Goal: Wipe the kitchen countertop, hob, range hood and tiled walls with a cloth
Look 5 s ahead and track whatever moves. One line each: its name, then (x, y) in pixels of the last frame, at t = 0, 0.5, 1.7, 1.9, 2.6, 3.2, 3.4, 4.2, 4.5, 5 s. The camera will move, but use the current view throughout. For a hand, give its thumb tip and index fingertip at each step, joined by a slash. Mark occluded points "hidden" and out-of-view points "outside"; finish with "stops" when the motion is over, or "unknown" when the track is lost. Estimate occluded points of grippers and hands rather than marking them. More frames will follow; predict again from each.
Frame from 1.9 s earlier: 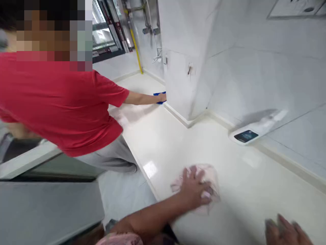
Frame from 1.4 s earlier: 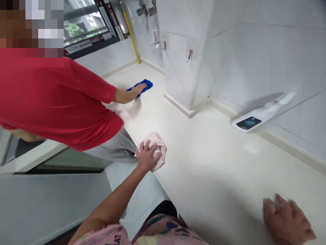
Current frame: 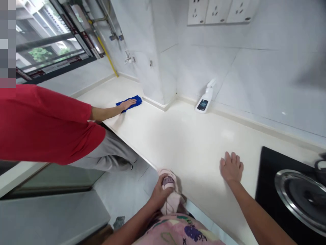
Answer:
pink cloth with purple band: (171, 191) (180, 168) (225, 155) (199, 159) (234, 125) (261, 152) (265, 150) (310, 238) (214, 179) outside
left hand: (169, 188)/(168, 176) (182, 180)/(188, 169) (175, 147)/(177, 142) (176, 148)/(177, 141) (174, 147)/(176, 140) (196, 146)/(201, 139) (204, 147)/(208, 141) (206, 146)/(208, 139) (209, 164)/(218, 162) (201, 173)/(209, 176)
right hand: (223, 159)/(227, 153) (221, 170)/(221, 164) (218, 163)/(218, 155) (190, 167)/(195, 159) (229, 127)/(234, 126) (261, 153)/(269, 147) (259, 149)/(262, 144) (287, 227)/(301, 236) (195, 177)/(202, 176) outside

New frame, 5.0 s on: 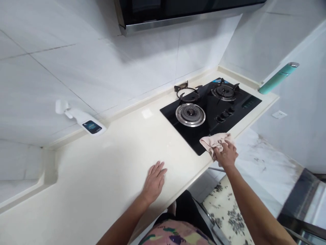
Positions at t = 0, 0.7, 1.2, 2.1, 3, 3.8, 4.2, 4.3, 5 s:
pink cloth with purple band: (216, 144) (189, 192) (175, 157) (167, 135) (111, 163) (160, 197) (110, 244) outside (186, 170)
left hand: (161, 177)/(167, 170) (161, 179)/(166, 176) (164, 169)/(164, 157) (177, 140)/(173, 133) (119, 161)/(111, 156) (169, 211)/(163, 191) outside/(110, 234) outside/(107, 239) (194, 186)/(198, 171)
right hand: (216, 148)/(219, 145) (196, 199)/(194, 195) (189, 157)/(188, 150) (194, 154)/(193, 146) (194, 155)/(194, 147) (195, 154)/(195, 146) (195, 154)/(194, 146) stops

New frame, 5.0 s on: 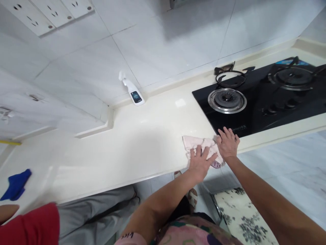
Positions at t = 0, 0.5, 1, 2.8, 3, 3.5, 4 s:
pink cloth with purple band: (203, 150) (137, 171) (180, 158) (145, 118) (160, 110) (163, 103) (186, 105)
left hand: (206, 165)/(216, 155) (133, 185)/(141, 171) (184, 174)/(190, 163) (153, 116)/(146, 111) (167, 110)/(161, 103) (169, 101)/(162, 96) (195, 106)/(192, 99)

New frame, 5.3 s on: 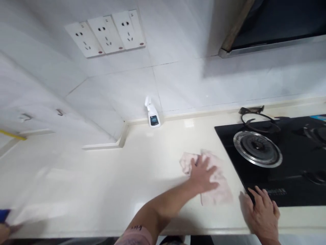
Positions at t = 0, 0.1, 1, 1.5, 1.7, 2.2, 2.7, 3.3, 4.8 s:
pink cloth with purple band: (207, 176) (220, 191) (134, 231) (142, 215) (165, 177) (205, 210) (186, 219) outside (189, 197)
left hand: (219, 186)/(215, 168) (229, 199)/(227, 180) (145, 235)/(143, 212) (153, 212)/(151, 191) (175, 179)/(170, 164) (220, 235)/(210, 201) (177, 222)/(179, 206) outside (185, 213)/(180, 219)

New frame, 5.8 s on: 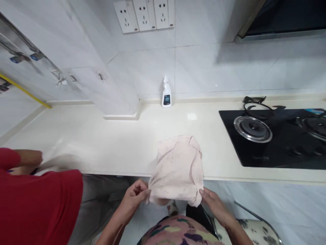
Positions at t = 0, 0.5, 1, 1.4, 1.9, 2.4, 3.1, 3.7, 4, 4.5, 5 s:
pink cloth with purple band: (177, 171) (164, 193) (173, 204) (185, 158) (190, 150) (192, 109) (187, 148) (187, 142) (190, 140) (201, 140) (159, 153)
left hand: (150, 189)/(143, 196) (117, 204)/(111, 208) (103, 195)/(97, 194) (162, 132)/(157, 131) (163, 118)/(157, 116) (156, 99)/(154, 98) (154, 156)/(153, 155) (165, 142)/(160, 145) (176, 134)/(173, 133) (191, 147)/(189, 145) (155, 163)/(155, 162)
right hand: (200, 189)/(192, 188) (201, 198)/(194, 195) (245, 201)/(237, 184) (215, 137)/(215, 139) (213, 121)/(211, 117) (233, 96)/(229, 92) (219, 158)/(215, 159) (216, 148)/(215, 148) (223, 152)/(221, 152) (221, 148)/(219, 145) (150, 167)/(151, 151)

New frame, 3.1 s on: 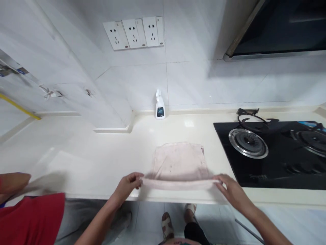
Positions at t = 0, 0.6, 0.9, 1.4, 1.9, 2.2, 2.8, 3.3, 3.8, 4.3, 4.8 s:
pink cloth with purple band: (180, 167) (181, 158) (184, 156) (195, 157) (151, 171) (152, 188) (224, 198) (199, 182) (199, 182) (201, 180) (213, 188)
left hand: (143, 179)/(143, 176) (157, 159)/(152, 162) (169, 150)/(167, 149) (184, 166)/(182, 162) (144, 186)/(145, 184) (133, 196)/(134, 193) (150, 199)/(152, 196) (155, 200)/(157, 198) (153, 187)/(153, 186) (153, 189)/(155, 188) (138, 177)/(137, 172)
right hand: (214, 180)/(211, 180) (211, 165)/(211, 164) (219, 170)/(217, 169) (216, 168)/(215, 163) (140, 188)/(143, 168) (147, 211)/(139, 191) (226, 213)/(219, 196) (219, 192)/(220, 185) (214, 186)/(214, 186) (184, 188)/(180, 176) (209, 191)/(210, 180)

